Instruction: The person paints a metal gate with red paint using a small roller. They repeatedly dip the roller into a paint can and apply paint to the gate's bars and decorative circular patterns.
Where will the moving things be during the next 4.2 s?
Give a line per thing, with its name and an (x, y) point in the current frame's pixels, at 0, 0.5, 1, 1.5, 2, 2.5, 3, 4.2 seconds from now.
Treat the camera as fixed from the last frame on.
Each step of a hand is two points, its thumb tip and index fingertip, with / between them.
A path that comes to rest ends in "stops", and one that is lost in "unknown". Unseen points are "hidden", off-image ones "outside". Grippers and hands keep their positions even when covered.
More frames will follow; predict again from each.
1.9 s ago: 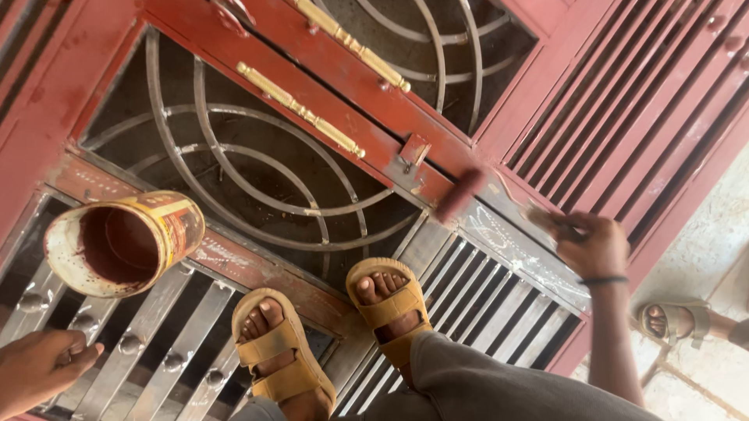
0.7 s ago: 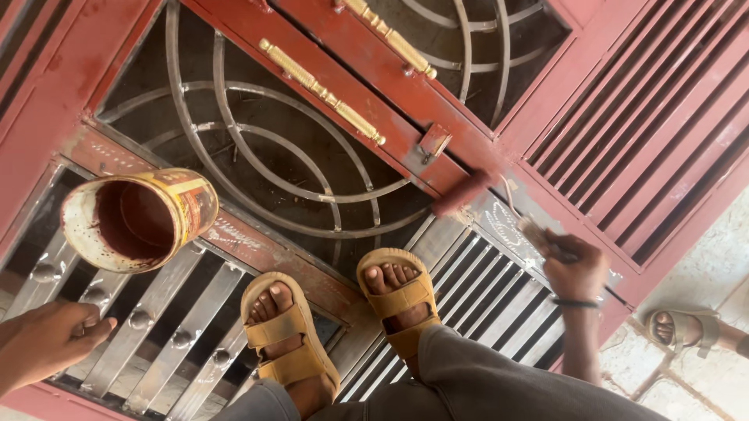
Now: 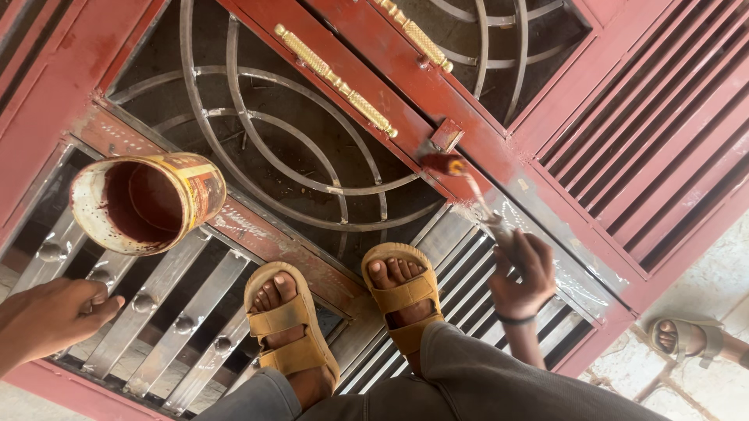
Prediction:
small paint roller: (480, 201) (453, 204) (460, 218) (481, 216) (502, 207) (464, 190) (496, 178) (526, 187)
left hand: (126, 303)/(101, 314) (116, 307)/(88, 322) (116, 305)/(91, 319) (110, 309)/(81, 329) (116, 308)/(87, 324) (116, 310)/(92, 325) (111, 312)/(87, 326) (107, 309)/(80, 328)
right hand: (497, 241)/(512, 228) (508, 240)/(507, 240) (502, 234)/(506, 232) (530, 227)/(533, 231) (504, 251)/(518, 243) (478, 243)/(490, 232) (523, 226)/(527, 208) (565, 217)/(565, 207)

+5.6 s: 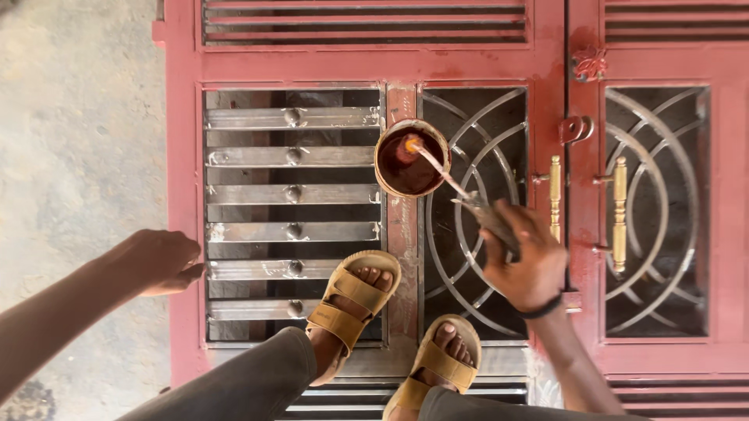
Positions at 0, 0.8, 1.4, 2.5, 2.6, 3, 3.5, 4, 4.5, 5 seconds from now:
small paint roller: (454, 185) (474, 178) (482, 172) (479, 177) (480, 175) (479, 183) (479, 178) (523, 169) (732, 209) outside
left hand: (205, 272)/(185, 269) (247, 251)/(234, 242) (229, 260)/(213, 252) (228, 252)/(211, 247) (229, 252)/(210, 250) (234, 254)/(222, 246) (235, 254)/(224, 245) (295, 276)/(293, 265) (432, 322)/(421, 306) (512, 291)/(499, 269)
right hand: (489, 228)/(501, 199) (511, 221)/(519, 194) (521, 213)/(530, 196) (522, 209)/(535, 192) (521, 208)/(536, 193) (526, 212)/(534, 196) (523, 209)/(532, 196) (544, 236)/(544, 221) (695, 295)/(697, 277) outside

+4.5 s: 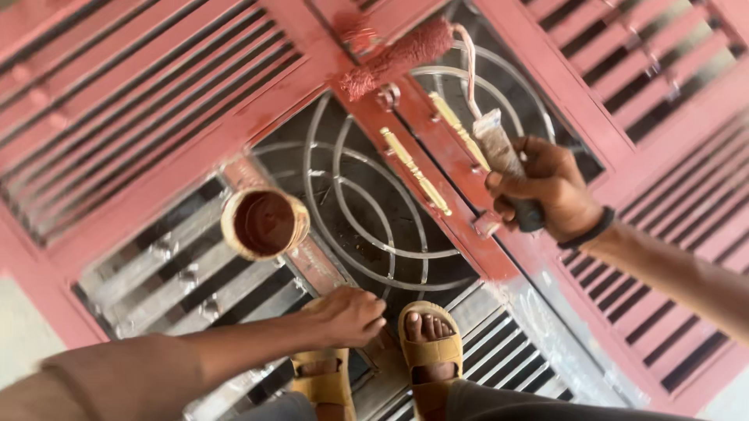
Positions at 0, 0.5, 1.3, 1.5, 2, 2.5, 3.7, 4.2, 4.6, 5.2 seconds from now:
small paint roller: (472, 98) (559, 79) (591, 120) (582, 146) (582, 176) (578, 153) (562, 125) (549, 87) (519, 58) (585, 117)
left hand: (379, 325)/(363, 319) (436, 244)/(416, 234) (433, 233)/(410, 226) (431, 237)/(407, 231) (430, 233)/(406, 233) stops
right hand: (496, 180)/(496, 161) (574, 163)/(577, 148) (616, 153)/(618, 152) (606, 176)/(611, 167) (595, 209)/(602, 206) (588, 185)/(597, 183) (575, 154)/(584, 149) (570, 112)/(577, 99) (539, 80)/(544, 63) (608, 148)/(615, 132)

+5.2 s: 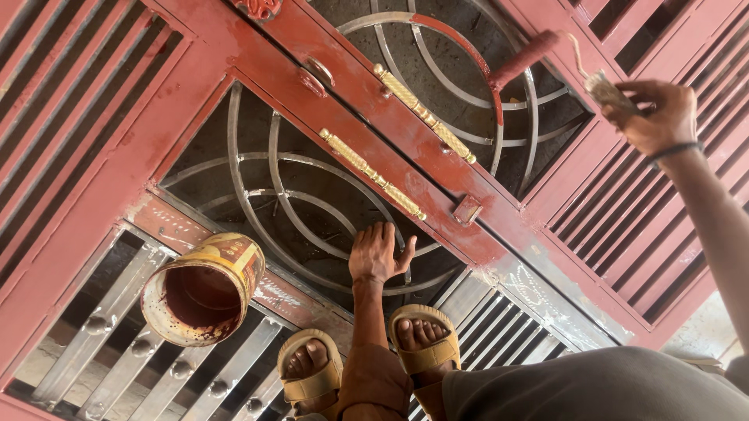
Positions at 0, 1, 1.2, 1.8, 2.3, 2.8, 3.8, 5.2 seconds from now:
small paint roller: (580, 68) (534, 27) (514, 15) (554, 48) (581, 153) (557, 214) (609, 267) (589, 312)
right hand: (610, 109)/(617, 86) (545, 77)/(556, 58) (529, 67)/(540, 44) (565, 108)/(585, 80) (591, 203)/(567, 202) (554, 258)/(570, 241) (621, 325)/(632, 301) (620, 341)/(630, 328)

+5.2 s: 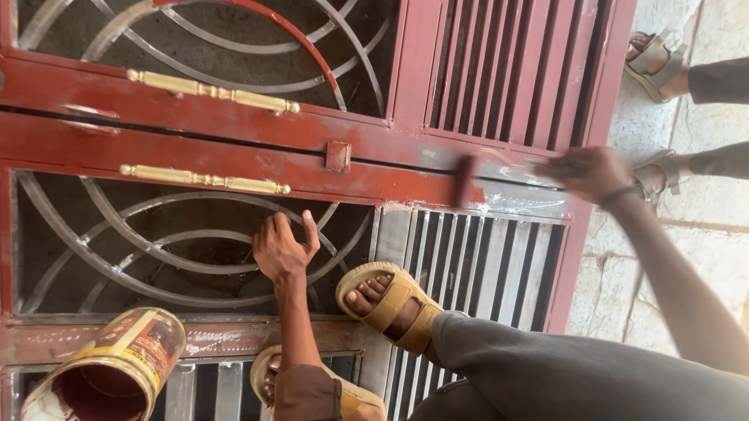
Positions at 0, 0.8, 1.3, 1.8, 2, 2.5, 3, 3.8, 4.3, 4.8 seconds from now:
small paint roller: (513, 167) (560, 184) (514, 170) (497, 173) (544, 189) (479, 167) (589, 199) (575, 192) (556, 189) (535, 200)
left hand: (305, 211)/(289, 229) (302, 212)/(287, 230) (302, 211)/(285, 230) (301, 212)/(289, 233) (303, 213)/(292, 240) (305, 215)/(292, 242) (304, 216)/(291, 242) (248, 209)/(283, 227) (293, 228)/(289, 227) (286, 214)/(287, 236)
right hand: (550, 176)/(553, 159) (604, 200)/(604, 181) (545, 177)/(550, 167) (535, 191)/(535, 178) (582, 202)/(578, 189) (526, 186)/(518, 170) (618, 212)/(615, 196) (364, 315)/(347, 303) (363, 319)/(357, 302) (366, 314)/(361, 296)

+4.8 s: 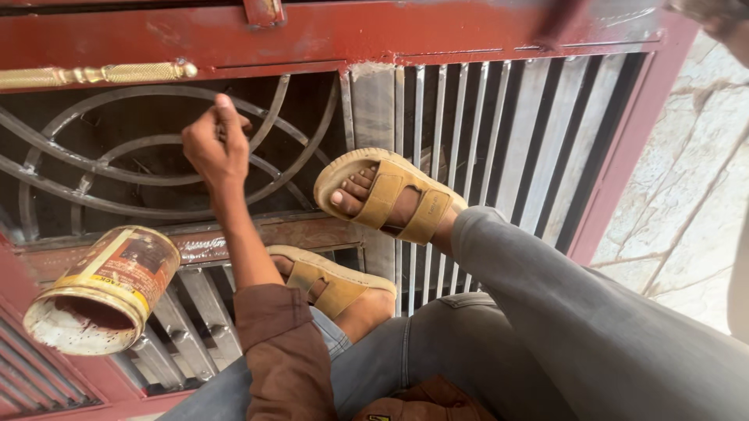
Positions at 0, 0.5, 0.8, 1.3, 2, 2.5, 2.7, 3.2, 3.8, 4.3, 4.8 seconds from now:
small paint roller: (591, 9) (695, 8) outside outside outside outside outside outside outside outside outside
left hand: (224, 96)/(243, 124) (232, 98)/(241, 128) (235, 98)/(240, 130) (239, 94)/(246, 122) (239, 89)/(240, 123) (238, 89)/(239, 123) (239, 89)/(240, 123) (236, 89)/(237, 121) (239, 92)/(243, 121) (237, 93)/(240, 121) (247, 90)/(251, 121)
right hand: (344, 209)/(344, 186) (730, 31)/(739, 14) (624, 14)/outside (637, 17)/outside outside outside outside outside outside outside outside

